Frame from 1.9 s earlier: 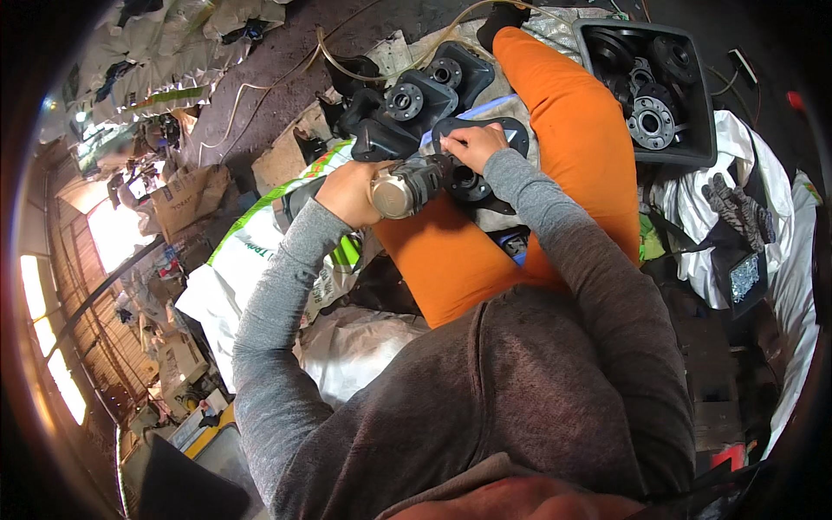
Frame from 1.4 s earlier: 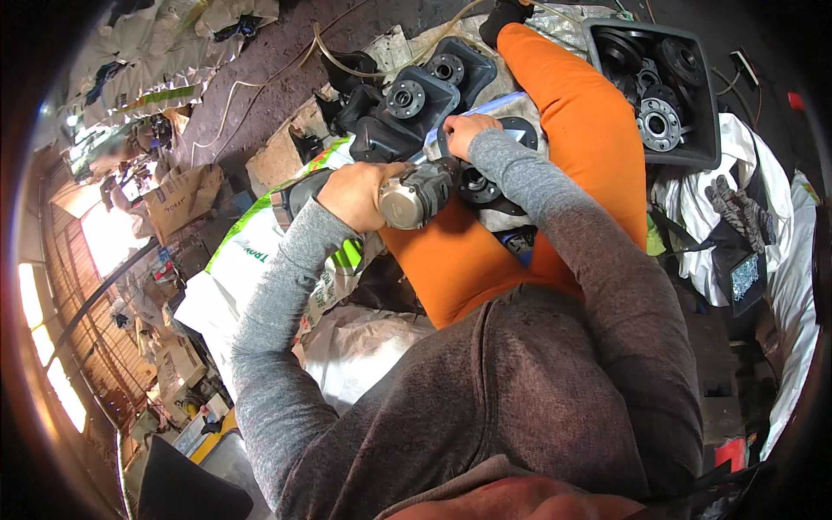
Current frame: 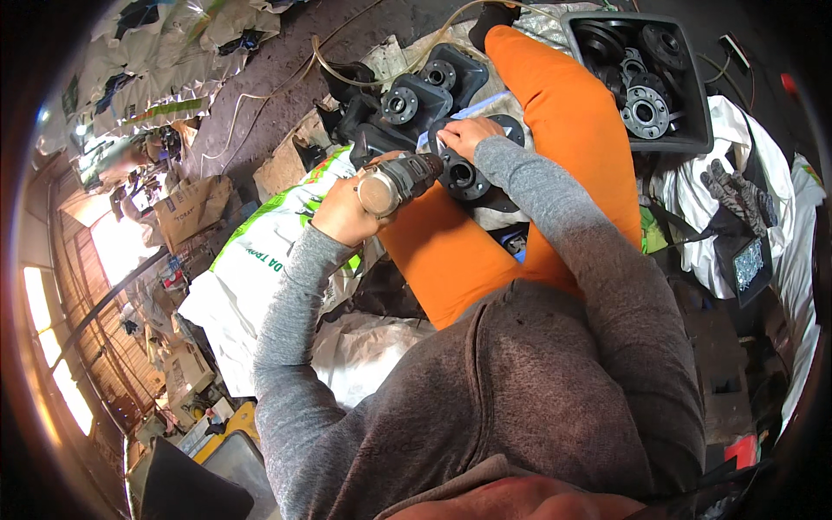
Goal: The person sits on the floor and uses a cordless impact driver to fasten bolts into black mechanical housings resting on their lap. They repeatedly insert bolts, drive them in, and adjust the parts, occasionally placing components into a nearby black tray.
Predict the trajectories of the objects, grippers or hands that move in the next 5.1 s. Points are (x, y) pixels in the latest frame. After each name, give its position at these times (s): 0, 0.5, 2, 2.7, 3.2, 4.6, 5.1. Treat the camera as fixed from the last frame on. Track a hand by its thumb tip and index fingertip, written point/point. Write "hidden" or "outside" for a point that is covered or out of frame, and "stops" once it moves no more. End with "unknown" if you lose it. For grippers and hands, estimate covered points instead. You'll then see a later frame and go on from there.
cordless impact driver: (395, 183) (400, 187) (385, 212) (399, 195) (399, 193) (392, 187) (392, 195)
left hand: (386, 214)/(390, 170) (386, 212)/(388, 182) (400, 242)/(391, 212) (390, 221)/(395, 180) (381, 213)/(389, 176) (391, 217)/(389, 155) (393, 224)/(391, 177)
right hand: (438, 136)/(448, 139) (440, 135)/(450, 139) (462, 145)/(463, 134) (444, 146)/(455, 147) (440, 147)/(451, 150) (440, 145)/(445, 145) (450, 158)/(447, 151)

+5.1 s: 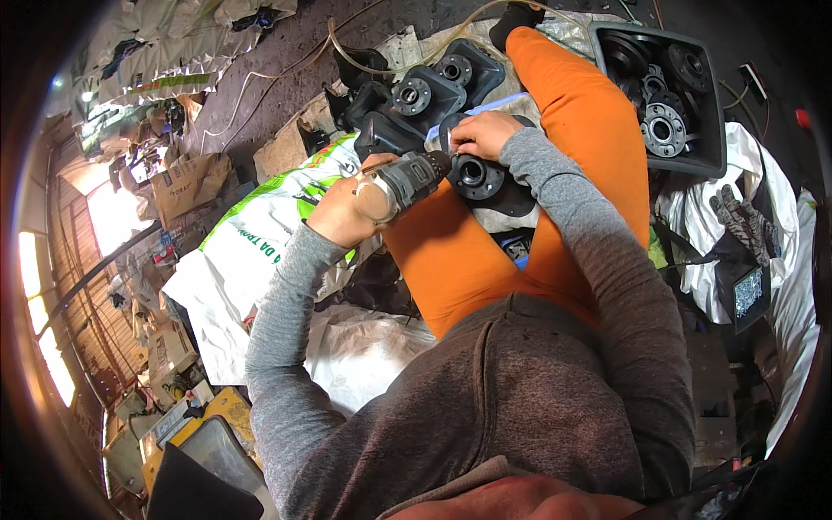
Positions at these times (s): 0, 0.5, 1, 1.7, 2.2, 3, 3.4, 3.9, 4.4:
cordless impact driver: (398, 185) (396, 185) (397, 181) (403, 177) (388, 222) (487, 288) (486, 291) (491, 292) (465, 285)
black horn housing with fitted flange: (482, 166) (481, 164) (481, 163) (480, 165) (483, 162) (553, 161) (511, 209) (494, 171) (376, 122)
left hand: (396, 216)/(399, 166) (384, 221)/(383, 184) (381, 208)/(388, 169) (393, 200)/(399, 165) (391, 255)/(390, 203) (477, 307)/(470, 270) (473, 306)/(467, 267) (474, 311)/(472, 266) (188, 355)/(175, 346)
right hand: (460, 153)/(458, 146) (459, 132)/(464, 120) (448, 138)/(456, 139) (447, 138)/(454, 140) (462, 143)/(464, 122) (591, 113)/(547, 103) (550, 151)/(498, 145) (512, 119)/(490, 115) (393, 129)/(375, 112)

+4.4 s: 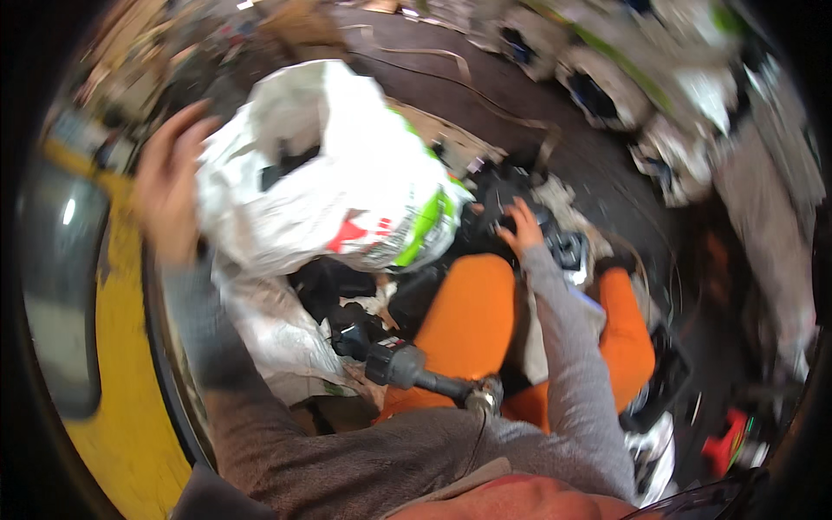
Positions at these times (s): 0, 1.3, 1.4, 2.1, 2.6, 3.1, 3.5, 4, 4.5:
black horn housing with fitted flange: (498, 214) (487, 236) stops
black rectangular horn housing: hidden (207, 91) (393, 122) (546, 309) (550, 331) (543, 332) stops
round flange with bolt holes: (631, 385) (631, 385) (631, 385) (631, 385) (631, 385) (620, 380) (629, 302) (540, 325) (548, 329)
left hand: (198, 139)/(200, 108) (150, 147)/(165, 183) (268, 145)/(276, 128) (514, 367)/(538, 365) (541, 329)/(564, 305) (629, 356)/(629, 349) (625, 287)/(633, 275) (538, 318)/(538, 293) (547, 323)/(556, 294)
right hand: (498, 231)/(505, 209) (593, 452)/(603, 452) (594, 456)/(603, 456) (594, 490)/(610, 491) (597, 489)/(606, 494) (593, 499)/(599, 501) (608, 501)/(611, 497) (607, 510)/(614, 501) (612, 513)/(626, 500)

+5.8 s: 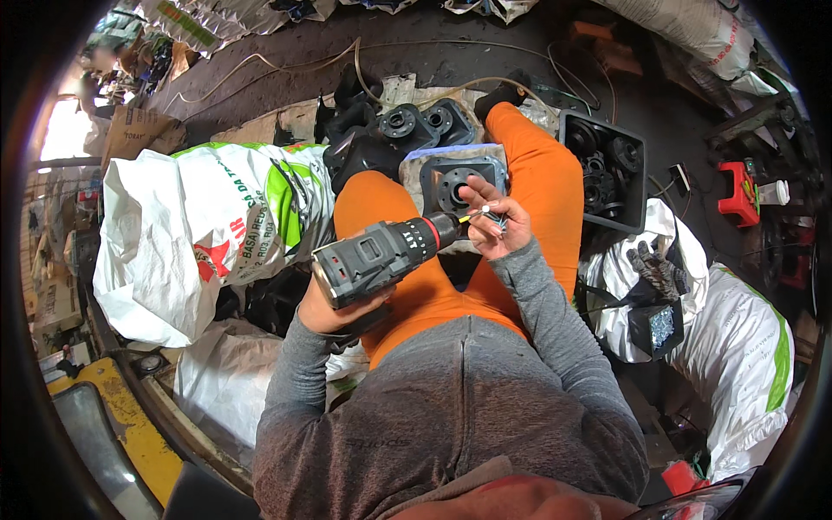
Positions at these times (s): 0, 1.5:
cordless impact driver: (374, 259) (379, 202)
left hand: (390, 295)/(383, 246) (375, 236)/(377, 202)
right hand: (495, 207)/(468, 179) (485, 175)/(492, 169)

